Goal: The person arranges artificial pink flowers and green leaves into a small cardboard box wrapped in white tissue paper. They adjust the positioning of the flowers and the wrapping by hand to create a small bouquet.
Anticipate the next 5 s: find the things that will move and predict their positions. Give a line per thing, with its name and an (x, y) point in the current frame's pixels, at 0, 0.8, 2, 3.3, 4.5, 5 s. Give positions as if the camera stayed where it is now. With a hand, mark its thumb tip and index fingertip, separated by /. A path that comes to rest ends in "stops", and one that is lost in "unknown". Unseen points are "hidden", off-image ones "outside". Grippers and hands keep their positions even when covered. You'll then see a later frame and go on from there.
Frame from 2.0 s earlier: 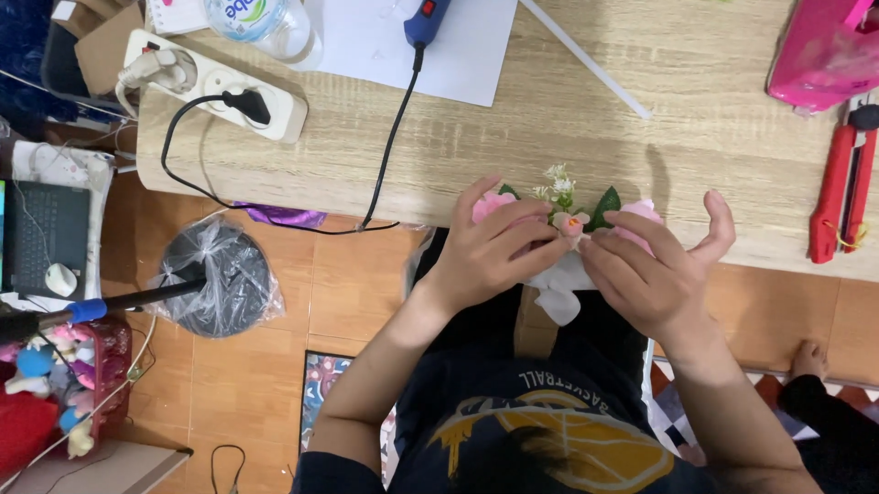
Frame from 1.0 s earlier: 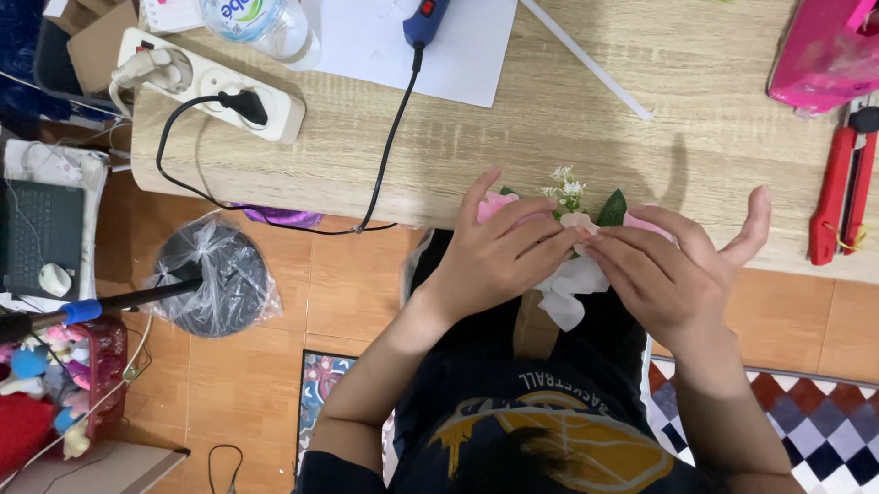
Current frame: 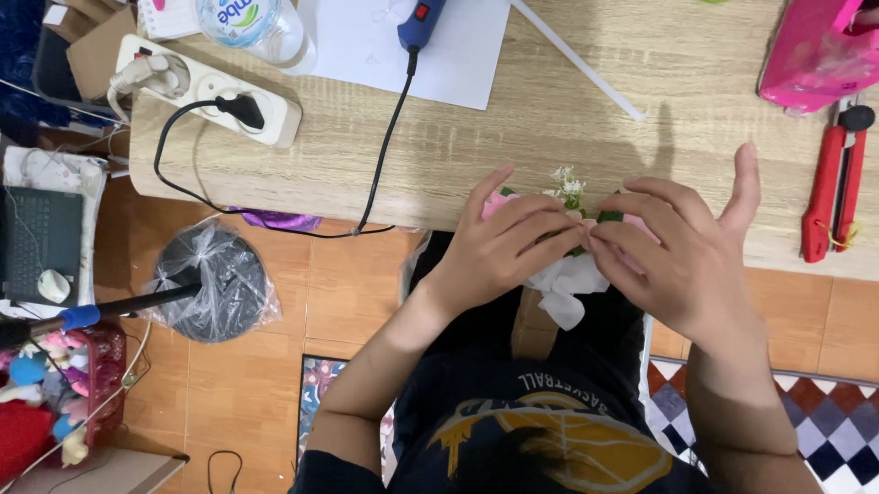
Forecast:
right hand: (583, 225)/(604, 237) (586, 227)/(596, 232) (582, 230)/(587, 221) (585, 226)/(595, 225) (578, 242)/(591, 226) (592, 229)/(588, 238)

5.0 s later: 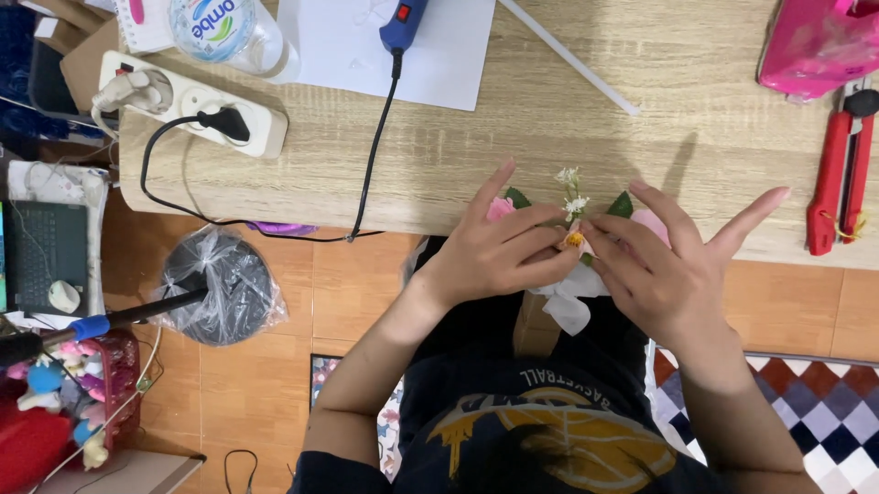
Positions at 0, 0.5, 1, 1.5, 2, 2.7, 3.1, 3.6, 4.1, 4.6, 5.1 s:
left hand: (567, 233)/(568, 251) (568, 238)/(565, 256) (566, 232)/(570, 253) (571, 233)/(577, 244) (575, 227)/(571, 246) (571, 224)/(565, 245) (572, 230)/(579, 241) (573, 242)/(557, 256) (580, 248)/(573, 253) (588, 237)/(579, 229) (579, 248)/(568, 260)
right hand: (586, 231)/(582, 240) (600, 244)/(594, 261) (597, 240)/(586, 249) (593, 252)/(582, 263) (599, 256)/(584, 261) (582, 252)/(594, 260) (598, 245)/(588, 256) (606, 245)/(592, 259) (594, 246)/(597, 258) (580, 237)/(588, 237) (613, 249)/(610, 252)

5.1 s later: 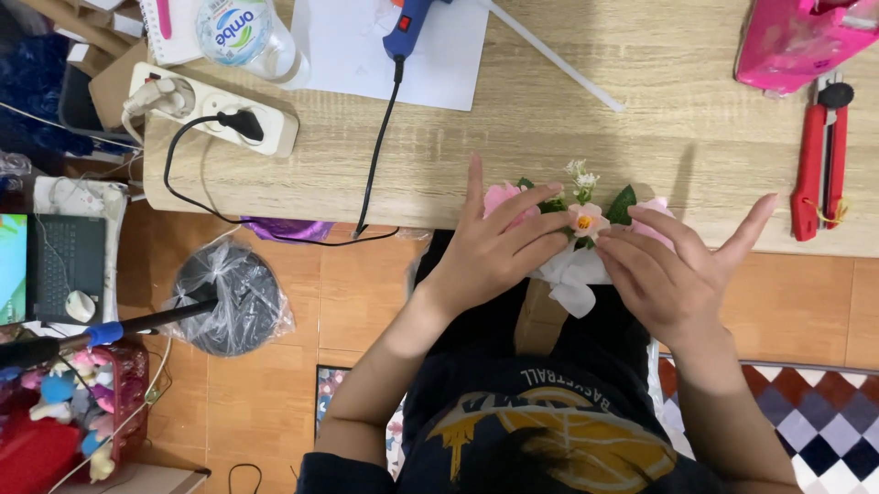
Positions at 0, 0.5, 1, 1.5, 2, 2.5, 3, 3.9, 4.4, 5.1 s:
pink flower bouquet in cardboard box with white tissue: (573, 247) (577, 249) (574, 245) (574, 243) (573, 238) (571, 239) (572, 240) (577, 243) (576, 242) (602, 250)
left hand: (567, 232)/(558, 244) (563, 231)/(586, 235) (562, 238)/(575, 237) (567, 236)/(583, 228) (567, 234)/(578, 225) (569, 233)/(559, 244) (566, 239)/(560, 245) (573, 244)/(573, 237) (575, 244)/(571, 243) (567, 305)/(559, 258)
right hand: (602, 235)/(600, 239) (607, 236)/(605, 242) (586, 222)/(606, 226) (592, 221)/(609, 238) (586, 217)/(587, 212) (577, 216)/(597, 221) (594, 211)/(580, 216) (594, 222)/(604, 230) (592, 234)/(599, 233) (627, 214)/(633, 218)

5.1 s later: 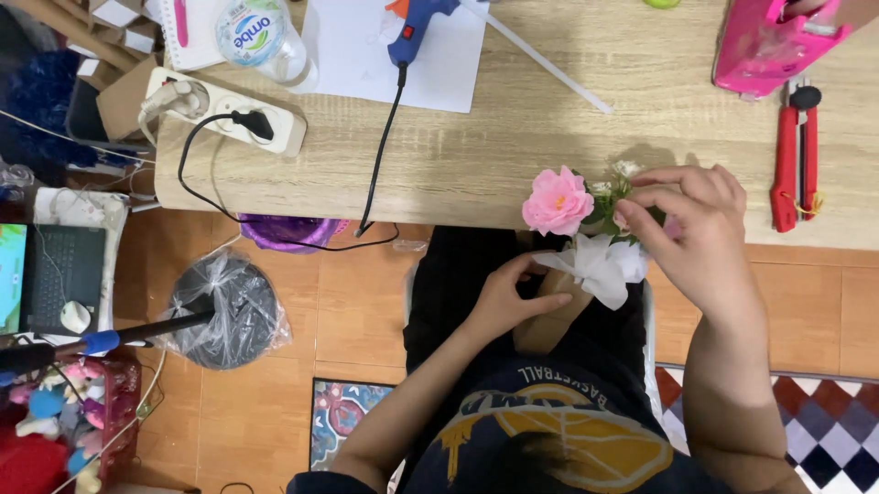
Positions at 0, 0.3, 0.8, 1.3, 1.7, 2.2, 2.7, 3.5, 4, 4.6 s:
pink flower bouquet in cardboard box with white tissue: (597, 243) (593, 282) (567, 288) (575, 288) (578, 284) (583, 285) (579, 290) (579, 287) (561, 287) (559, 286)
left hand: (565, 298)/(557, 254) (526, 258)/(531, 257) (554, 323)/(553, 283) (559, 325)/(558, 291) (560, 322)/(558, 282) (562, 324)/(562, 289) (560, 326)/(563, 286) (559, 326)/(561, 288) (546, 320)/(549, 287) (549, 320)/(551, 286)
right hand: (620, 206)/(626, 210) (694, 241)/(714, 248) (595, 275)/(590, 266) (596, 273)/(604, 266) (603, 267)/(612, 264) (617, 266)/(602, 261) (602, 276)/(594, 272) (598, 272)/(591, 264) (591, 276)/(591, 275) (588, 274)/(582, 275)

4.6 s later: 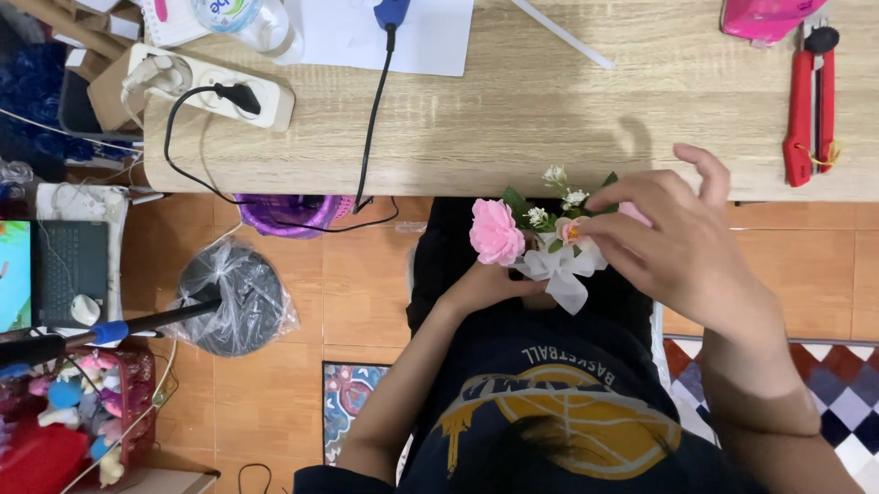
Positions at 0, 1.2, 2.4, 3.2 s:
left hand: (549, 286)/(552, 252) (554, 283)/(554, 240) stops
right hand: (587, 230)/(580, 229) (540, 238)/(502, 222) (613, 259)/(624, 205) (562, 244)/(567, 242)

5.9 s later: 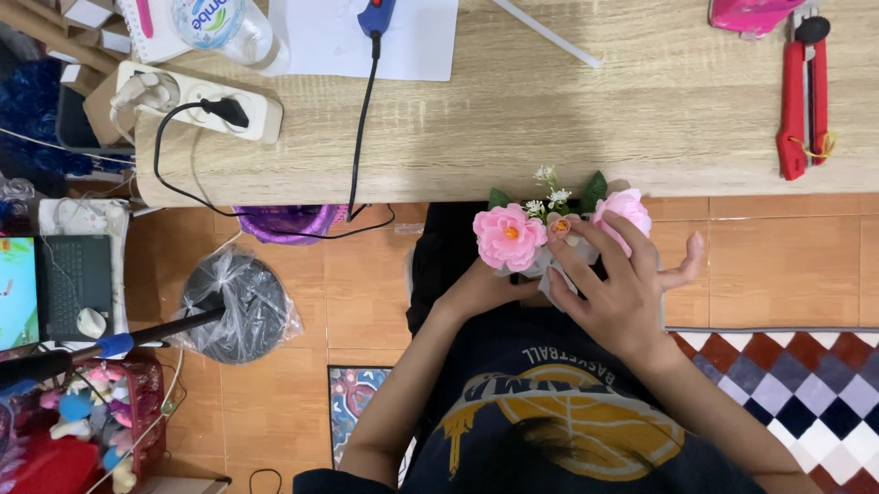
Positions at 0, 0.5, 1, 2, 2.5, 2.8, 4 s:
right hand: (557, 257)/(555, 238) (557, 262)/(558, 239) (560, 266)/(559, 241) (547, 258)/(554, 239) (553, 256)/(560, 237) (549, 274)/(550, 240) (591, 242)/(594, 235)

